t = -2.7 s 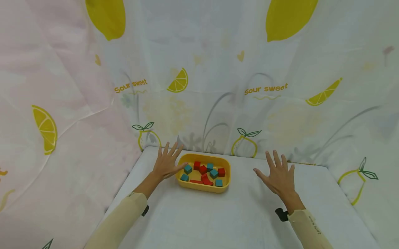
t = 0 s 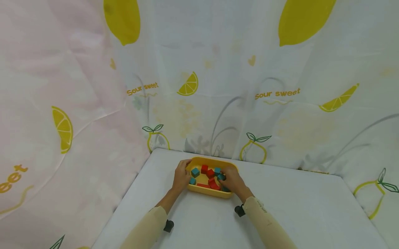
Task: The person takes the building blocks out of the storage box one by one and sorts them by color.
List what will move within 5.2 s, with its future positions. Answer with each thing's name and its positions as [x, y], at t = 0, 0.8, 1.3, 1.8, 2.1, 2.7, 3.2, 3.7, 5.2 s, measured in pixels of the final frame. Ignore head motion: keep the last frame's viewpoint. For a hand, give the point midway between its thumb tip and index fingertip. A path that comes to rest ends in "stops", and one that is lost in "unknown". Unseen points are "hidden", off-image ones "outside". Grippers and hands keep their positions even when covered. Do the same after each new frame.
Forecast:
teal cube block: [221, 177] [223, 174] [226, 173] [237, 169] [245, 172] [247, 178] [247, 181] stops
right hand: [216, 179] [217, 176] [219, 173] [232, 169] [239, 172] [242, 178] [243, 181] [242, 178] [219, 183]

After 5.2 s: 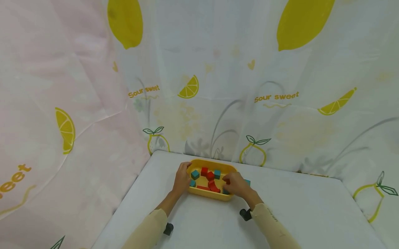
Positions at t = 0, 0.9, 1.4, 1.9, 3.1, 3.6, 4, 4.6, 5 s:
teal cube block: [226, 191] [224, 189] [224, 183] [234, 174] [257, 183] [254, 184] stops
right hand: [219, 185] [220, 192] [219, 185] [230, 174] [253, 184] [251, 186] [250, 187] [249, 185] [248, 179]

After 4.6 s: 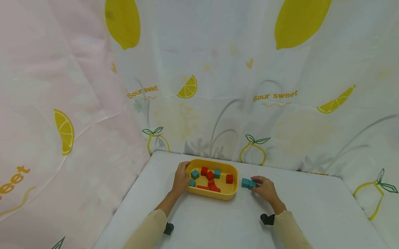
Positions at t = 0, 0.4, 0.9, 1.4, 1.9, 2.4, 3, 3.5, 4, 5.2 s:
teal cube block: [217, 174] [217, 174] [217, 174] [217, 174] [217, 174] [217, 173] [217, 172] [218, 172] [224, 167] [255, 172]
right hand: [249, 185] [248, 178] [236, 170] [223, 172] [216, 172] [212, 172] [212, 174] [212, 172] [219, 168] [250, 172]

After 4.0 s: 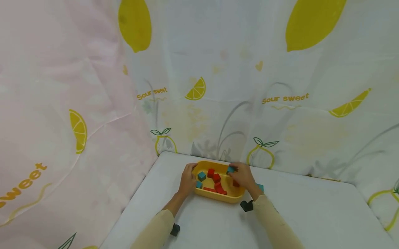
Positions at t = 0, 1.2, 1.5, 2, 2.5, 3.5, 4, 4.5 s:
teal cube block: [231, 169] [263, 175] [267, 180] [269, 185] [267, 189] stops
right hand: [226, 170] [258, 175] [263, 179] [265, 185] [263, 188] [263, 190] [259, 181] [239, 173]

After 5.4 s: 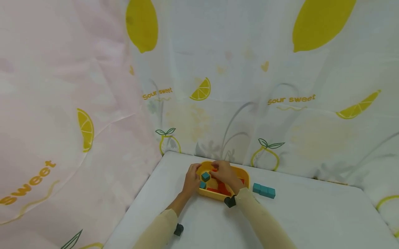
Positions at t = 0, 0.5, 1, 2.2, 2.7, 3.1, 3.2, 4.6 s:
teal cube block: [206, 176] [206, 176] [205, 177] [206, 174] [212, 173] [220, 170] [224, 169] [267, 176]
right hand: [207, 169] [204, 172] [202, 174] [202, 177] [208, 175] [216, 171] [221, 171] [265, 176]

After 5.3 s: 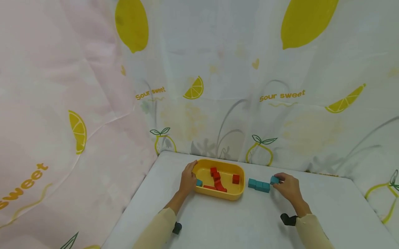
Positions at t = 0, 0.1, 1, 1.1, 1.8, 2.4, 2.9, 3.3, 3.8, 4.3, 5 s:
teal cube block: [274, 181] [275, 182] [273, 186] stops
right hand: [272, 182] [273, 183] [271, 188] [271, 188] [270, 187] [268, 180] [248, 173] [228, 171] [206, 177] [198, 181] [196, 183]

